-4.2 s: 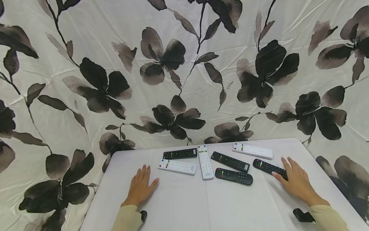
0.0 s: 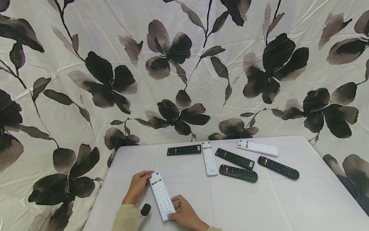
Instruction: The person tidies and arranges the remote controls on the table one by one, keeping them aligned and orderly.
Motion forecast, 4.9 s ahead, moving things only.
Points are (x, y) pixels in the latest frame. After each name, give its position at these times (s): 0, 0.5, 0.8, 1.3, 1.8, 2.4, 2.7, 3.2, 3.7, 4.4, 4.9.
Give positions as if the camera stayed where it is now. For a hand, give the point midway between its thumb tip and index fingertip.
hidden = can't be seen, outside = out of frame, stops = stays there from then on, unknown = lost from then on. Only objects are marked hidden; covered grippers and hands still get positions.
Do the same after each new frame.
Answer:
white remote control: (162, 196) (156, 197) (154, 197) stops
left hand: (147, 172) (146, 172) (145, 172) (145, 172) (146, 172) (163, 170) (179, 171) (198, 173) (211, 176) (217, 178) (221, 177)
right hand: (165, 206) (156, 209) (152, 207) (149, 206) (158, 203) (193, 190) (214, 184) (242, 179) (251, 174) stops

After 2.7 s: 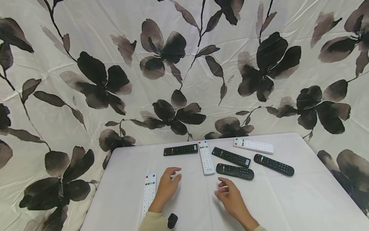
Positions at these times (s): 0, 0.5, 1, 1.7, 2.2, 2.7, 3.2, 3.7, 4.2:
rounded black remote control: (235, 171) (235, 171) (235, 171) (236, 172) (238, 175) (239, 177) (223, 183) (206, 190) (192, 194)
left hand: (175, 171) (195, 172) (208, 175) (214, 177) (218, 175) (216, 175) (199, 173) (184, 175) (173, 176)
right hand: (211, 184) (239, 177) (247, 172) (246, 171) (248, 172) (249, 175) (234, 186) (213, 198) (197, 205)

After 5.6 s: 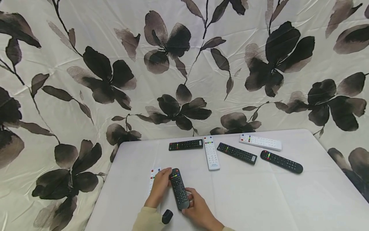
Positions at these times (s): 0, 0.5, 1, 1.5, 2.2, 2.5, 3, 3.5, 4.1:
left hand: (166, 168) (166, 166) (168, 168) (177, 169) (209, 172) (217, 173) (227, 172) (237, 170) (250, 167)
right hand: (179, 198) (172, 195) (169, 194) (192, 196) (244, 181) (267, 174) (291, 168) (294, 165) (293, 165)

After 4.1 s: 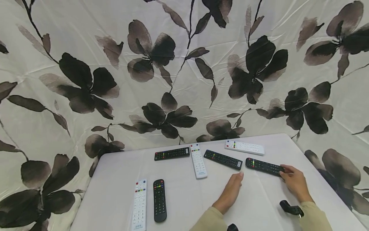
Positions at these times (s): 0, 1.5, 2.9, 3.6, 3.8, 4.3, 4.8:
rounded black remote control: (266, 167) (265, 172) (216, 192) (194, 202) (189, 202) (183, 202) (181, 203)
left hand: (237, 172) (245, 173) (192, 178) (175, 179) (172, 179) stops
right hand: (275, 168) (274, 170) (222, 197) (196, 212) (191, 213) (183, 210) (179, 211)

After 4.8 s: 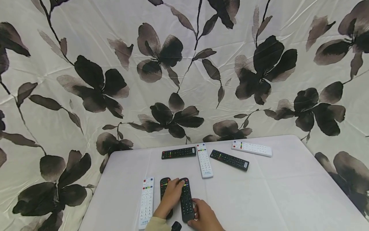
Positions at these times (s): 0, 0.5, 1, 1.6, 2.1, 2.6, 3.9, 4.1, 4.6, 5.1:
rectangular black remote with white label: (229, 160) (229, 160) (229, 160) (229, 160) (229, 160) (230, 160) (241, 172) (239, 178) (233, 195) (222, 201)
left hand: (176, 178) (177, 178) (188, 173) (209, 172) (217, 169) (215, 165) (217, 166) (214, 169) (209, 177) (205, 176)
right hand: (185, 209) (186, 206) (224, 179) (244, 163) (242, 163) (242, 163) (253, 174) (251, 181) (242, 201) (224, 210)

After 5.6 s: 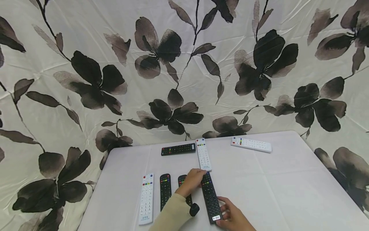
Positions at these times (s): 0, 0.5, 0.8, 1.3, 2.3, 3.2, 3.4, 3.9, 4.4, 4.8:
white remote control: (203, 155) (203, 155) (203, 155) (203, 155) (203, 152) (212, 157) (215, 158) (219, 162) (219, 163) (221, 167)
left hand: (201, 171) (198, 169) (197, 170) (196, 167) (193, 152) (197, 146) (197, 145) (198, 145) (198, 147) (199, 150)
right hand: (211, 207) (204, 205) (203, 205) (206, 197) (204, 160) (216, 166) (220, 168) (225, 171) (225, 172) (228, 176)

